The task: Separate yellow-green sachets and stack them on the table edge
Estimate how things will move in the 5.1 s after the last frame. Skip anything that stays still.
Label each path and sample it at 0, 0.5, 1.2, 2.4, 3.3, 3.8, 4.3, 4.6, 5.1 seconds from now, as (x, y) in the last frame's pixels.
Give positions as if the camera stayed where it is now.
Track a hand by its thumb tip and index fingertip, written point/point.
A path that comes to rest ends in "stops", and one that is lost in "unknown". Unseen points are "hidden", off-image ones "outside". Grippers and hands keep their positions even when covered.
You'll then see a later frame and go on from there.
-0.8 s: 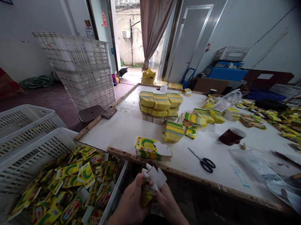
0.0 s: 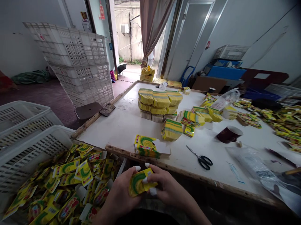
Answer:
yellow-green carton: (142, 181) (96, 163) (68, 198) (68, 198) (68, 198) hidden hidden hidden hidden
yellow-green carton: (149, 143) (147, 143) (123, 173) (151, 187) (139, 187) (96, 170) (64, 205) stops
left hand: (142, 191)/(140, 170) (103, 169)/(88, 160) unknown
right hand: (149, 192)/(143, 185) (156, 150)/(153, 141) (128, 202)/(131, 173) (147, 178)/(142, 164) (150, 195)/(139, 191) (156, 154)/(154, 143) (159, 151)/(154, 140) (159, 152)/(154, 140) (155, 155)/(153, 141)

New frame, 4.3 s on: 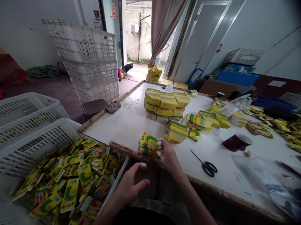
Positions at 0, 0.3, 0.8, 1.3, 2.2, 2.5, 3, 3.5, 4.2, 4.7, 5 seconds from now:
yellow-green carton: (150, 142) (151, 142) (148, 144) (130, 173) (141, 182) (147, 180) (151, 185) (143, 180) (95, 155) hidden hidden
left hand: (147, 181)/(147, 167) (150, 184)/(150, 174) (147, 180)/(147, 166) (123, 168)/(137, 163) (140, 198)/(136, 160) (148, 195)/(147, 172) (147, 200)/(151, 176) (143, 189)/(140, 167) (102, 160)/(82, 152) (102, 189)/(105, 172) (74, 164)/(70, 160)
right hand: (162, 153)/(158, 140) (163, 153)/(158, 141) (158, 156)/(157, 141) (132, 196)/(135, 177) (154, 181)/(145, 182) (154, 179)/(163, 157) (152, 180)/(148, 163) (150, 188)/(143, 172) (159, 151)/(159, 141) (159, 147)/(158, 137) (159, 148)/(159, 138)

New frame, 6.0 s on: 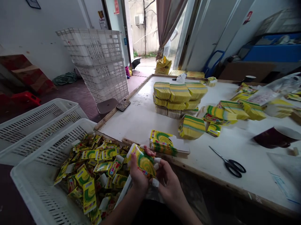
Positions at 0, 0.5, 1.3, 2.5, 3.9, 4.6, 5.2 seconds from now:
yellow-green carton: (142, 162) (145, 166) (158, 174) (153, 174) hidden hidden hidden
yellow-green carton: (165, 139) (165, 139) (165, 139) (165, 139) (158, 144) (151, 161) (161, 174)
left hand: (133, 152)/(146, 151) (131, 164)/(146, 155) (161, 190)/(159, 167) (156, 182)/(152, 165) (154, 171)/(152, 155) (146, 160)/(147, 157) (161, 188)/(157, 164)
right hand: (151, 179)/(153, 161) (148, 184)/(151, 168) (164, 177)/(160, 168) (160, 182)/(154, 167) (164, 158)/(166, 141) (162, 169)/(158, 168) (170, 169)/(171, 152)

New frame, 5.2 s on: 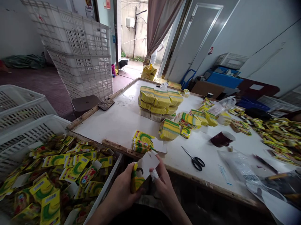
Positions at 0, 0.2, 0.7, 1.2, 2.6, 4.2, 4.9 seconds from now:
yellow-green carton: (142, 173) (143, 176) (140, 175) (134, 177) hidden hidden hidden
yellow-green carton: (146, 140) (146, 140) (146, 140) (146, 140) (130, 164) (135, 177) (105, 162)
right hand: (151, 168)/(152, 152) (144, 169)/(140, 159) (136, 184)/(137, 160) (141, 182)/(135, 173) (132, 177)/(133, 167) (142, 180)/(135, 164) (153, 151)/(152, 143)

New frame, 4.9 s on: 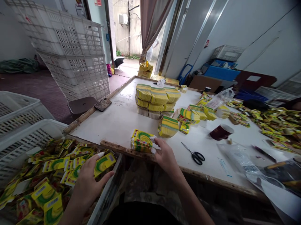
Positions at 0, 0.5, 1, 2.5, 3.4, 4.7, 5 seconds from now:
yellow-green carton: (143, 138) (143, 137) (143, 138) (131, 163) (147, 181) (138, 175) (108, 159)
right hand: (152, 149)/(151, 141) (152, 146)/(149, 137) (153, 147)/(152, 136) (139, 169)/(137, 171) (142, 172)/(140, 162) (140, 184)/(138, 171) (146, 154)/(148, 141)

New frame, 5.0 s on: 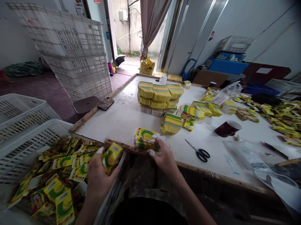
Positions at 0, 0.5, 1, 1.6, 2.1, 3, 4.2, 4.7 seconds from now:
yellow-green carton: (146, 136) (138, 149) (136, 161) (144, 171) (147, 176) (143, 176) hidden hidden
yellow-green carton: hidden (147, 137) (147, 137) (147, 137) (147, 137) (147, 137) (132, 159) (136, 172)
left hand: (118, 164)/(103, 150) (131, 163)/(130, 153) (130, 163)/(131, 158) (147, 183)/(144, 162) (145, 185)/(144, 168) (142, 183)/(140, 159) (130, 164)/(133, 155) (134, 184)/(129, 151)
right hand: (149, 151)/(151, 139) (145, 159)/(148, 143) (140, 170)/(139, 162) (151, 169)/(157, 149) (145, 170)/(142, 155) (145, 185)/(140, 170) (135, 175)/(136, 159) (148, 172)/(139, 173)

